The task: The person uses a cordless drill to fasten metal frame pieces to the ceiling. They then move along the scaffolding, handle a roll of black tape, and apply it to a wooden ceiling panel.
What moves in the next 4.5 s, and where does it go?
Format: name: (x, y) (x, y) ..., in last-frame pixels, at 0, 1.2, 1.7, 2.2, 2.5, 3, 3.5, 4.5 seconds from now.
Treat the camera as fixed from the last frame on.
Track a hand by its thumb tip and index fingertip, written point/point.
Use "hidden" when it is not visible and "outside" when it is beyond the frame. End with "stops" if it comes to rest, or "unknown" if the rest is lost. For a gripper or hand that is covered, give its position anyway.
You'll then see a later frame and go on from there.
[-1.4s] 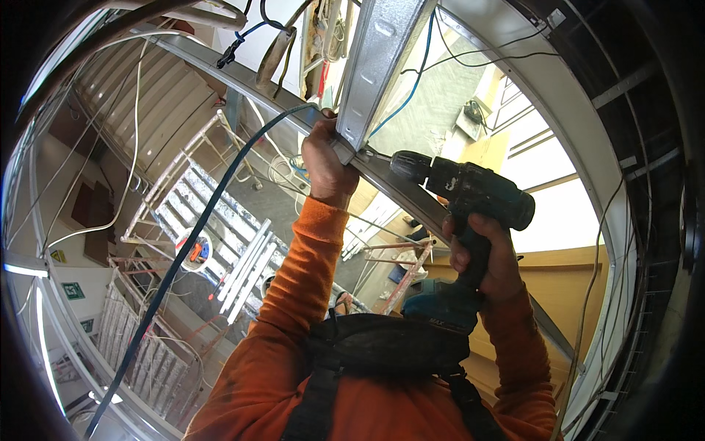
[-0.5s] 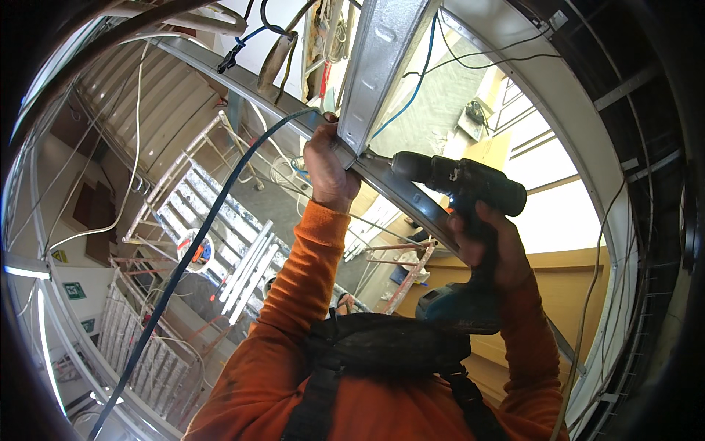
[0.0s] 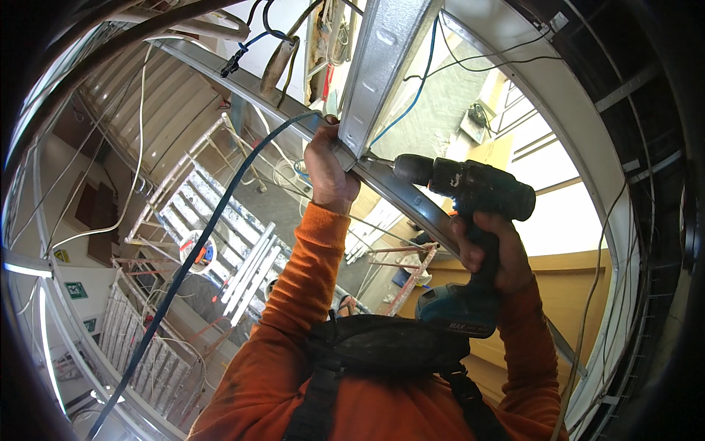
teal and black cordless drill: (478, 214) (499, 224) (490, 205) (517, 157) (509, 152) (571, 159) (489, 169) (408, 136)
dimpled metal channel piece: (382, 53) (377, 50) (379, 52) (393, 35) (389, 30) (414, 6) (400, 12) (393, 26)
left hand: (333, 128)/(338, 121) (325, 126)/(342, 119) (334, 127)/(341, 120) (320, 122)/(345, 120) (320, 123)/(347, 123) (339, 124)/(343, 119) (331, 123)/(346, 117) (333, 119)/(354, 111)
right hand: (482, 211)/(465, 215) (496, 225)/(484, 209) (481, 207)/(474, 186) (490, 149)/(492, 124) (516, 150)/(499, 135) (602, 155)/(543, 65) (467, 178)/(465, 141) (404, 131)/(391, 125)

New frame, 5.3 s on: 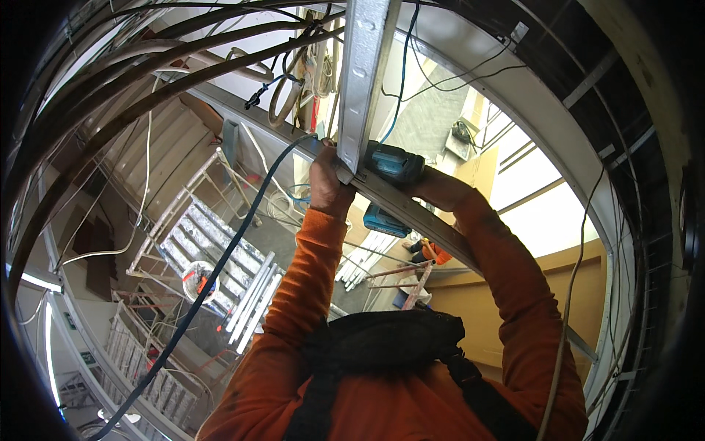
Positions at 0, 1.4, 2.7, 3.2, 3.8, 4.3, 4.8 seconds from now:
teal and black cordless drill: (392, 172) (374, 221) (393, 172) (465, 156) (505, 187) (483, 223) (497, 243)
dimpled metal channel piece: (363, 61) (378, 65) (374, 26) outside outside (156, 226) (305, 341)
left hand: (334, 143)/(337, 139) (332, 145)/(345, 140) (352, 163)/(349, 153) (337, 162)/(332, 154) (319, 157)/(310, 143) (291, 175)/(295, 165) (241, 282)/(253, 339)
right hand: (397, 184)/(389, 167) (365, 176)/(374, 172) (380, 185)/(376, 169) (451, 155)/(450, 160) (505, 203)/(498, 191) (468, 241)/(475, 222) (491, 259)/(503, 228)

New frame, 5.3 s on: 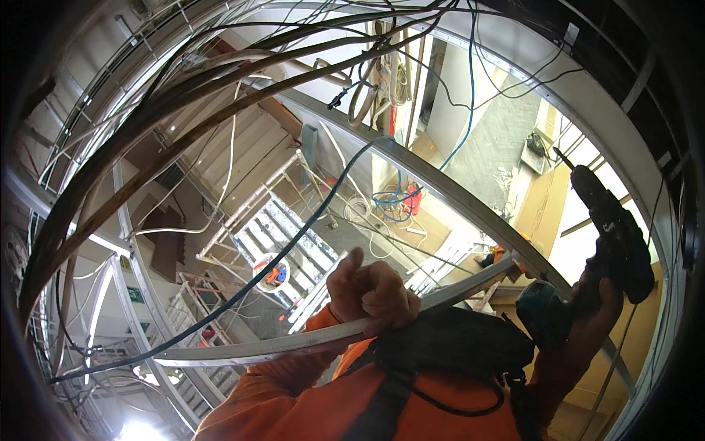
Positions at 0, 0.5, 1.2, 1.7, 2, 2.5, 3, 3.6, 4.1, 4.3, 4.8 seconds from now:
teal and black cordless drill: (604, 259) (612, 283) (616, 330) (614, 332) (615, 313) (611, 290) (615, 258) (614, 255) (583, 242) (570, 225) (565, 217)
dimpled metal channel piece: (344, 334) (390, 359) (460, 399) (442, 377) (430, 384) (422, 385) (413, 369) (403, 365) (443, 421) (447, 421) (391, 434)
left hand: (354, 246)/(363, 303) (404, 266)/(430, 335) outside outside outside (475, 433)/outside (370, 226)/(491, 187) (376, 259)/(493, 191) unknown
right hand: (602, 278)/(603, 256) (608, 306)/(612, 289) (610, 340)/(610, 325) (614, 331)/(612, 320) (599, 325)/(605, 309) (600, 302)/(606, 289) (601, 280)/(598, 268) (601, 276)/(595, 264) (589, 244)/(578, 236) (572, 233)/(560, 223) (568, 221)/(556, 215)

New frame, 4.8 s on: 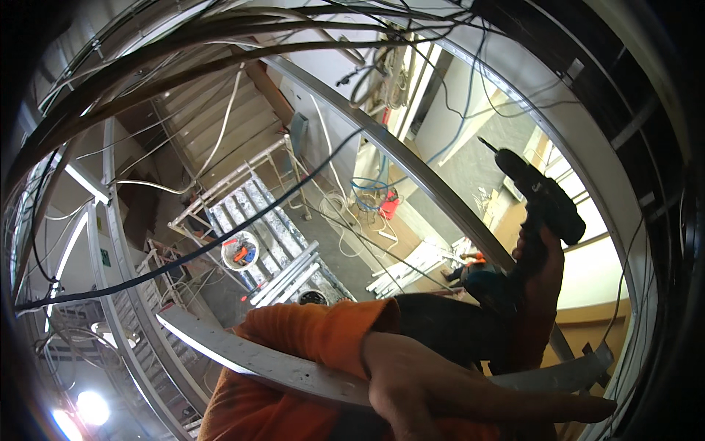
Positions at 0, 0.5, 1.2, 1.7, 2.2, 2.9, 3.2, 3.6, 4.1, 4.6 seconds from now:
teal and black cordless drill: (540, 226) (539, 214) (541, 217) (547, 237) (548, 249) (446, 277) (420, 285) (387, 284) (370, 273) (357, 262)
dimpled metal channel piece: (363, 391) (334, 384) (337, 378) (351, 374) (365, 351) (364, 355) (343, 336) (317, 331) (316, 321) (317, 312)
left hand: outside/(602, 416) (405, 440)/(580, 300) (414, 435)/(559, 309) (374, 438)/(463, 389) (395, 398)/(457, 358) (370, 390)/(425, 375) (359, 347)/(450, 350) (336, 329)/(410, 323) (334, 315)/(358, 324) (328, 308)/(340, 317)
right hand: (543, 229)/(531, 224) (509, 292)/(500, 288) (499, 295)/(494, 292) (478, 288)/(475, 286) (478, 296)/(477, 294) (443, 285)/(448, 281) (419, 278)/(415, 284) (389, 276)/(384, 280) (369, 266)/(368, 270) (356, 256)/(355, 260)

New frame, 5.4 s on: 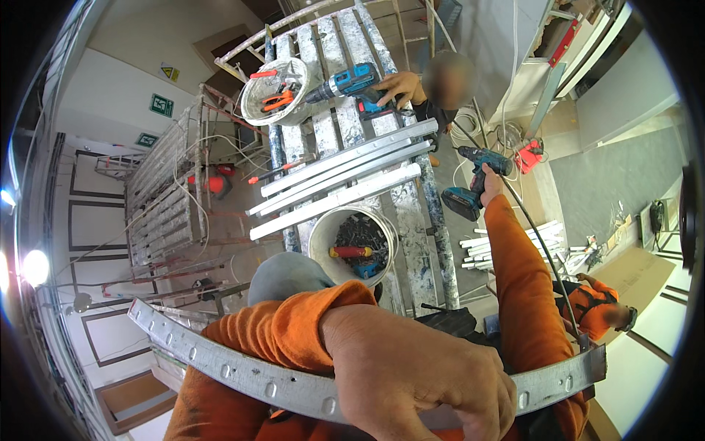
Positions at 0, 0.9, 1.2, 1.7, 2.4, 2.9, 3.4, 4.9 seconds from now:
teal and black cordless drill: (480, 176) (481, 176) (503, 177) (577, 206) (530, 184) (548, 185) (540, 186) (533, 156)
dimpled metal channel piece: (342, 402) (350, 396) (384, 383) (433, 300) (408, 255) (403, 303) (383, 308) (403, 351)
left hand: outside outside (465, 201)/(498, 399) (419, 139)/(489, 272) (385, 103)/(447, 199) (432, 148)/(477, 251) (420, 143)/(503, 218) (436, 197)/(453, 334)
right hand: (483, 162)/(480, 168) (480, 163)/(477, 167) (481, 161)/(478, 168) (484, 162)/(482, 166) (472, 165)/(468, 165) (470, 156)/(466, 164) (474, 155)/(470, 165) (495, 136)/(494, 142)

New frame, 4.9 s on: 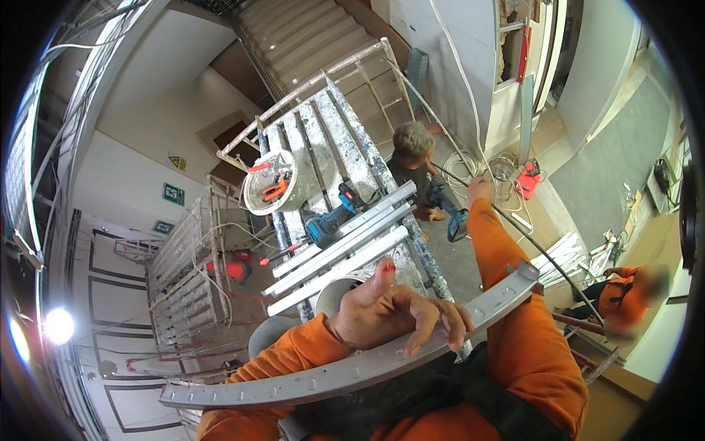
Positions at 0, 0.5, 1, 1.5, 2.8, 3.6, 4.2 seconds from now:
dimpled metal channel piece: (358, 372) (326, 410) (339, 423) (350, 418) (361, 412) (372, 383) (245, 268)
left hand: (363, 256)/(408, 359) outside outside outside outside (383, 242)/(515, 280) (151, 219)/(226, 185)
right hand: (475, 177)/(476, 182) (523, 205)/(522, 206) (541, 205)/(540, 207) (537, 215)/(535, 214) (534, 219)/(530, 219) (524, 221)/(518, 222) (529, 218)/(531, 221)

